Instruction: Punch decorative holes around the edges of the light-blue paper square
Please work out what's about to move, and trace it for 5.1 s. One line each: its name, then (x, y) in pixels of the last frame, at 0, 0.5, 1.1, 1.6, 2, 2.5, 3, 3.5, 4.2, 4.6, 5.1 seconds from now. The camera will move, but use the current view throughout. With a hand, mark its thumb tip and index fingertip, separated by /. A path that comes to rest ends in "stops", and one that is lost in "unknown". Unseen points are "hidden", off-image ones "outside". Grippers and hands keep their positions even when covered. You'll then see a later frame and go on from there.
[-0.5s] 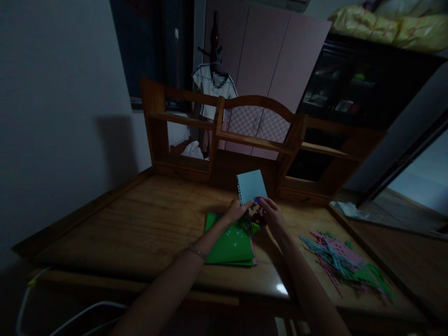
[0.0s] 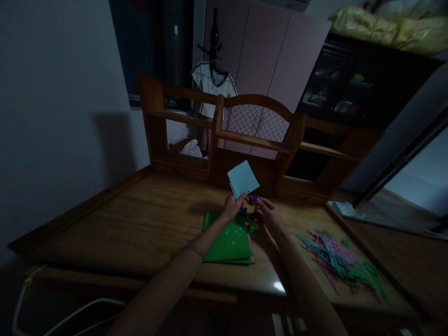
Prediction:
light-blue paper square: (243, 179) (249, 183) (253, 184) (253, 186) (254, 187) (254, 187) (253, 188) (253, 189) (256, 189) (257, 190) (252, 190)
left hand: (246, 194)/(247, 200) (249, 197)/(250, 200) (249, 197)/(251, 200) (249, 197)/(251, 196) (249, 197)/(250, 200) (250, 199)/(250, 203) (251, 201)/(250, 207) (251, 202)/(250, 208) (254, 203)/(253, 207) (255, 204)/(255, 210) (250, 199)/(250, 202)
right hand: (260, 202)/(257, 200) (257, 203)/(254, 200) (256, 204)/(253, 202) (253, 208)/(253, 201) (254, 207)/(254, 202) (259, 203)/(256, 204) (259, 202)/(257, 205) (260, 202)/(257, 205) (262, 201)/(258, 208) (263, 200)/(260, 205) (258, 203)/(256, 206)

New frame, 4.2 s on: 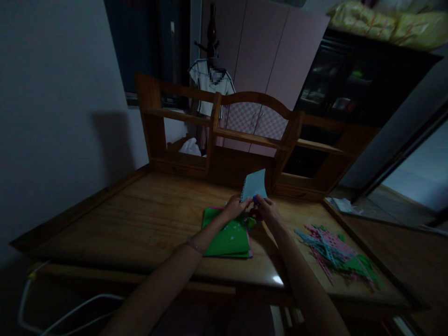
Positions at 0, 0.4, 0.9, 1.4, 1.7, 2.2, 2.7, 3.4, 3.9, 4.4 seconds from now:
light-blue paper square: (254, 186) (255, 186) (250, 186) (244, 181) (243, 181) (244, 181) (243, 182) (239, 182) stops
left hand: (251, 199)/(251, 203) (253, 200)/(253, 206) (248, 195)/(248, 198) (242, 190)/(242, 198) (242, 190)/(242, 199) (242, 190)/(243, 197) (242, 190)/(243, 196) (237, 185)/(244, 196) (237, 183)/(244, 190) (235, 183)/(244, 192)
right hand: (259, 196)/(256, 204) (260, 196)/(258, 201) (256, 199)/(254, 202) (257, 197)/(252, 199) (264, 192)/(253, 197) (266, 191)/(255, 198) (263, 193)/(254, 195) (249, 204)/(250, 196) (251, 202)/(249, 200) (283, 195)/(272, 196)

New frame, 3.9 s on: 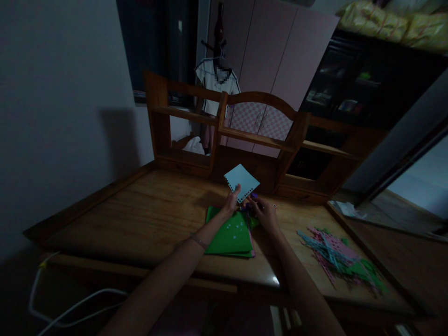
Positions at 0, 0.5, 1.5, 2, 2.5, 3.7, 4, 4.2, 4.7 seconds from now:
light-blue paper square: (242, 182) (239, 182) (238, 179) (236, 181) hidden (250, 183) (253, 184) stops
red craft punch: hidden (263, 214) (263, 214) (263, 214) (263, 214) (275, 203) (263, 204) stops
right hand: (254, 202)/(252, 201) (287, 196)/(275, 197) (253, 213)/(253, 206) (255, 206)/(256, 204) (269, 217)/(261, 207) (281, 202)/(274, 201) (266, 208)/(264, 203) stops

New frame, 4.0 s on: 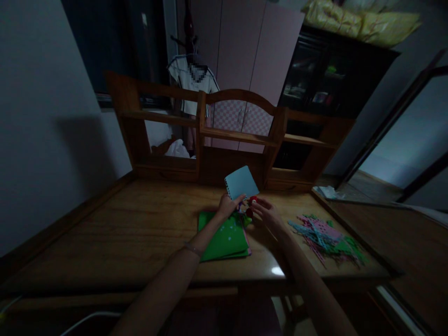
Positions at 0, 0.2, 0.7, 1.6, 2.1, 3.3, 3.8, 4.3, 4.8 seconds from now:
light-blue paper square: (242, 183) (242, 183) (243, 184) (247, 188) (250, 191) (252, 192) (250, 190) (246, 184) (246, 185)
red craft punch: (253, 201) (254, 201) (254, 202) (254, 202) (254, 204) (258, 205) (255, 203) (258, 201) (269, 200)
left hand: (244, 195)/(242, 202) (245, 196)/(242, 204) (245, 196)/(243, 203) (247, 200)/(246, 200) (249, 202)/(248, 203) (251, 202)/(251, 206) (247, 197)/(247, 202) (243, 194)/(243, 203) (243, 194)/(243, 204)
right hand: (256, 204)/(255, 200) (255, 205)/(254, 200) (256, 205)/(254, 200) (257, 202)/(254, 203) (257, 202)/(254, 204) (259, 204)/(257, 205) (257, 201)/(255, 203) (263, 199)/(259, 200) (275, 195)/(269, 201)

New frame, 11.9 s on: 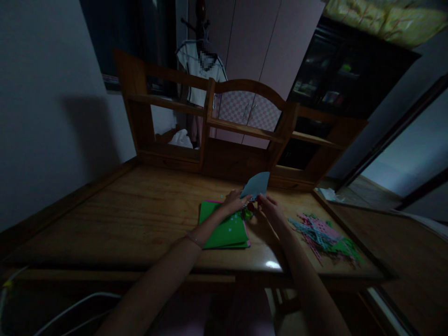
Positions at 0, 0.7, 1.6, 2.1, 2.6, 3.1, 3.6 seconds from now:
light-blue paper square: (256, 186) (257, 188) (253, 184) (249, 178) stops
red craft punch: (260, 199) (261, 200) (260, 198) (260, 197) (269, 196) (273, 199) (265, 200)
left hand: (252, 197)/(252, 196) (254, 198)/(252, 201) (250, 192)/(250, 196) (246, 188)/(245, 197) (245, 187)/(243, 198) stops
right hand: (263, 197)/(260, 201) (262, 199)/(260, 201) (263, 197)/(259, 199) (264, 195)/(259, 197) (277, 191)/(267, 196) (278, 192)/(269, 200) (266, 195)/(263, 197)

